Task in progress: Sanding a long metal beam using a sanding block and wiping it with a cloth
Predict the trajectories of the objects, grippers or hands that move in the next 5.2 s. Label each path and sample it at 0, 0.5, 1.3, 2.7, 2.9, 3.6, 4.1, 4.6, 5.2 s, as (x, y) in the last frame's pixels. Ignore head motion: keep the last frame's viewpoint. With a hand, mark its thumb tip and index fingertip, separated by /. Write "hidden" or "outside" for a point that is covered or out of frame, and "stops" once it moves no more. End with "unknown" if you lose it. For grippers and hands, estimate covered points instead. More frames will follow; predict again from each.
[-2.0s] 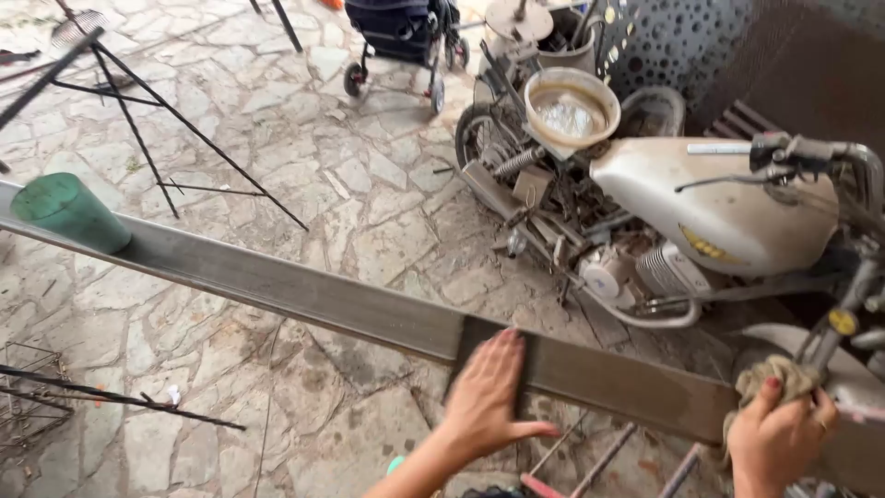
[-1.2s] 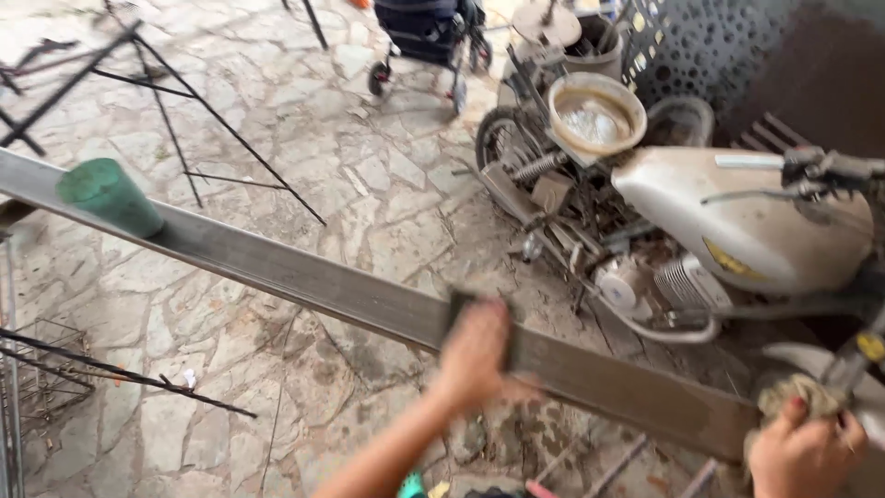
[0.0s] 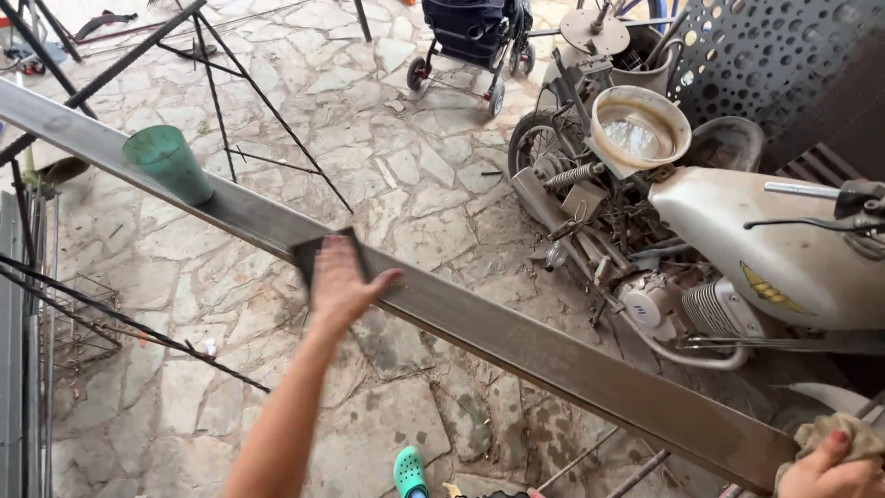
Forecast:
dark square sanding pad: (330, 266) (428, 308) (423, 312) (396, 292) (534, 353) (540, 347) (647, 429) (627, 444) (591, 376)
beige cloth rag: (834, 443) (828, 458) (834, 463) (826, 454) (833, 449) (827, 457) (829, 452) (822, 453) (808, 440)
left hand: (415, 290)/(365, 243) (481, 334)/(446, 271) (472, 353)/(449, 302) (480, 334)/(435, 271) (581, 407)/(547, 319) (616, 421)/(576, 325) outside/(647, 388) outside/(641, 399) (661, 458)/(616, 359)
right hand: (840, 434)/(874, 455) (837, 444)/(853, 473) (837, 454)/(862, 471) (841, 441)/(853, 469) (842, 443)/(863, 465) (843, 439)/(854, 464) (837, 444)/(853, 461) (815, 443)/(841, 464) (806, 432)/(833, 447)

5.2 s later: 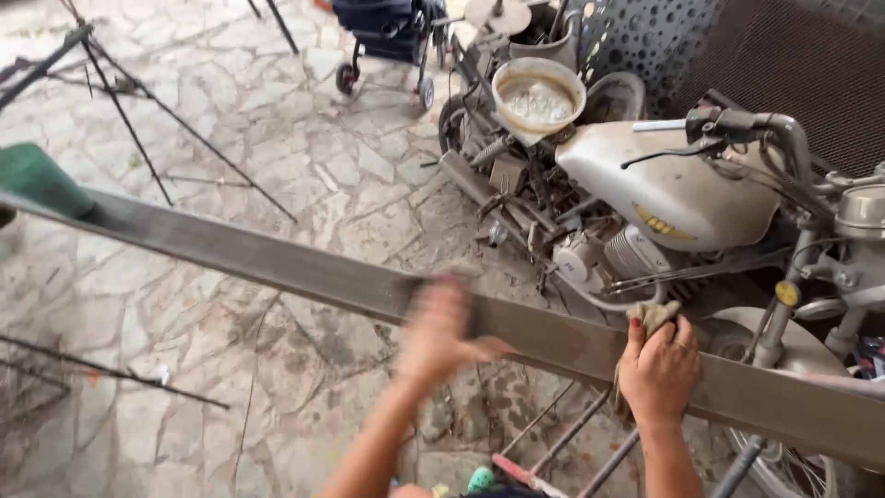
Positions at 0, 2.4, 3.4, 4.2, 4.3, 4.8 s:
dark square sanding pad: (441, 307) (411, 307) (456, 347) (446, 331) (389, 303) (399, 294)
beige cloth rag: (647, 332) (634, 377) (634, 377) hidden hidden hidden
left hand: (503, 365)/(466, 290) (474, 363)/(443, 289) (504, 404)/(482, 316) (502, 341)/(471, 270) (467, 309)/(426, 255) (476, 303)/(433, 249)

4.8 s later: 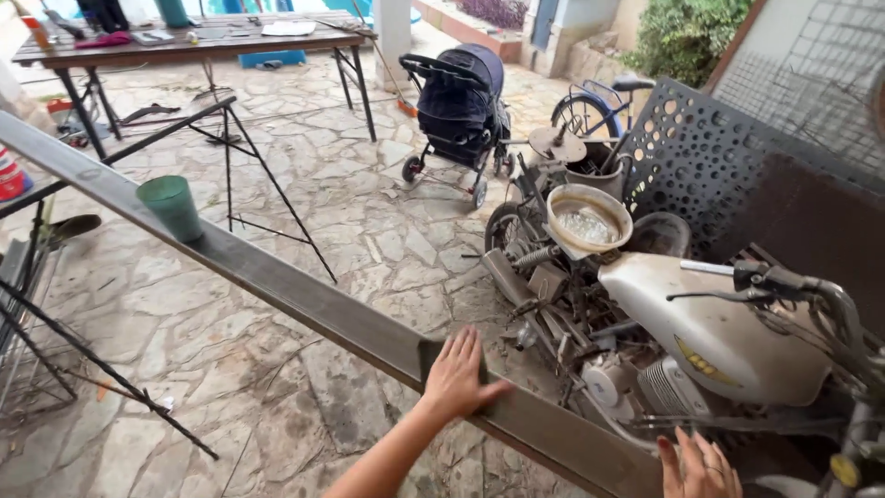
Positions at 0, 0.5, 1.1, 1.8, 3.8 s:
dark square sanding pad: (451, 369) (454, 369) (528, 442) (474, 375) (328, 319)
beige cloth rag: hidden hidden outside outside (541, 385)
left hand: (524, 396)/(489, 334) (512, 396)/(501, 346) (579, 497)/(560, 405) (535, 396)/(509, 376) (354, 378)/(359, 308)
right hand: (661, 441)/(677, 434) (660, 437)/(668, 445) (657, 451)/(665, 440) (657, 452)/(665, 446) (547, 417)/(582, 391)

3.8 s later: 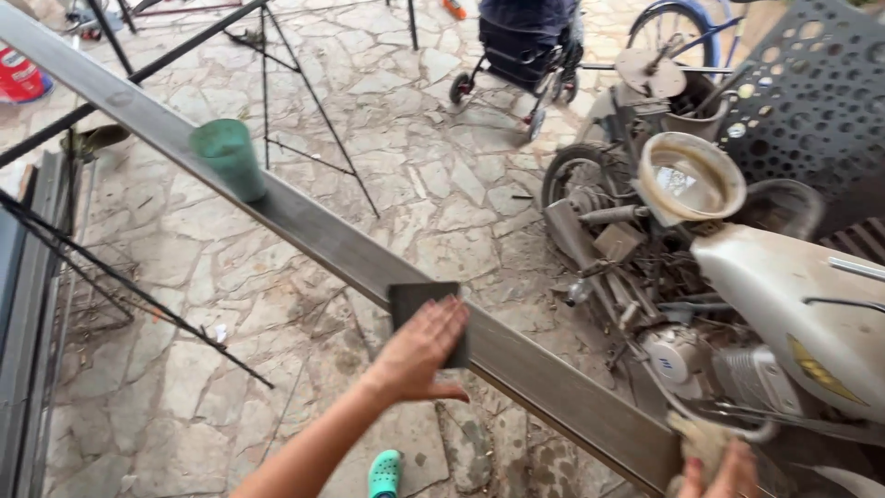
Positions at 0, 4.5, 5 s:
dark square sanding pad: (427, 322) hidden (236, 142)
left hand: (458, 393)/(467, 315) (281, 125)/(250, 154) (242, 130)/(251, 123)

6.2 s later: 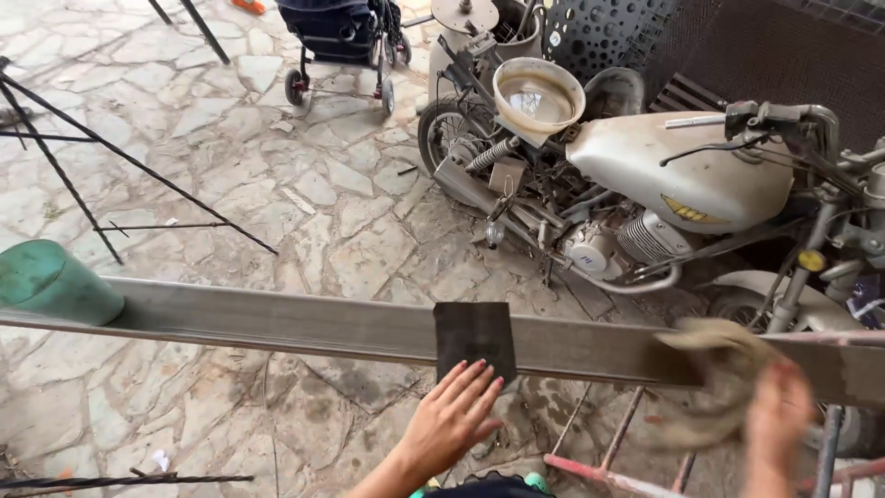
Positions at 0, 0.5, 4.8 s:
dark square sanding pad: (474, 344) (438, 340) (188, 323)
beige cloth rag: (712, 380) (839, 357) hidden
left hand: (503, 417)/(500, 377) (504, 335)/(449, 302) (221, 287)/(172, 290)
right hand: (777, 364)/(779, 359) (852, 324)/(843, 313) unknown

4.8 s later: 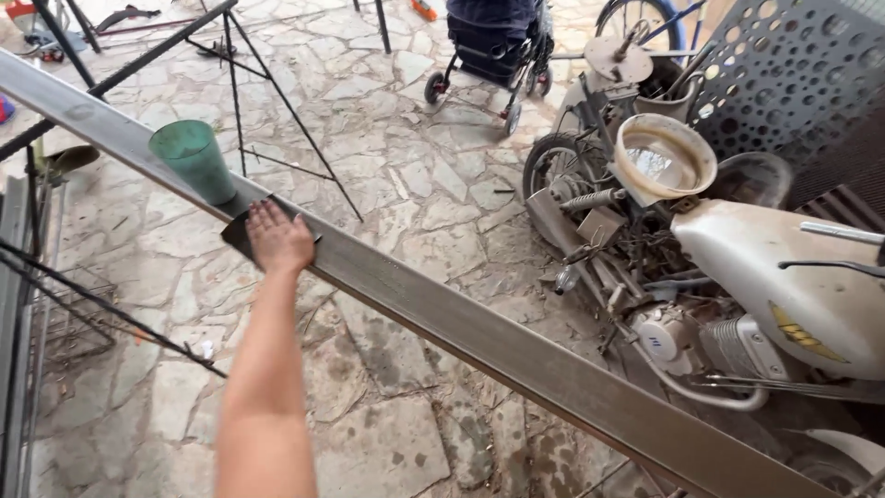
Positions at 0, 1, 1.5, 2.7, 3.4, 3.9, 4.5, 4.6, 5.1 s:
dark square sanding pad: (268, 232) (427, 293) (541, 378) (583, 386) (488, 342) (592, 378) (607, 385) (611, 429) (645, 412)
left hand: (304, 214)/(268, 202) (472, 336)/(450, 279) (612, 437)/(562, 344) (667, 455)/(602, 357) (592, 388)/(536, 316) (665, 457)/(617, 355) (675, 466)/(635, 360) outside/(648, 404) (723, 475)/(675, 376)

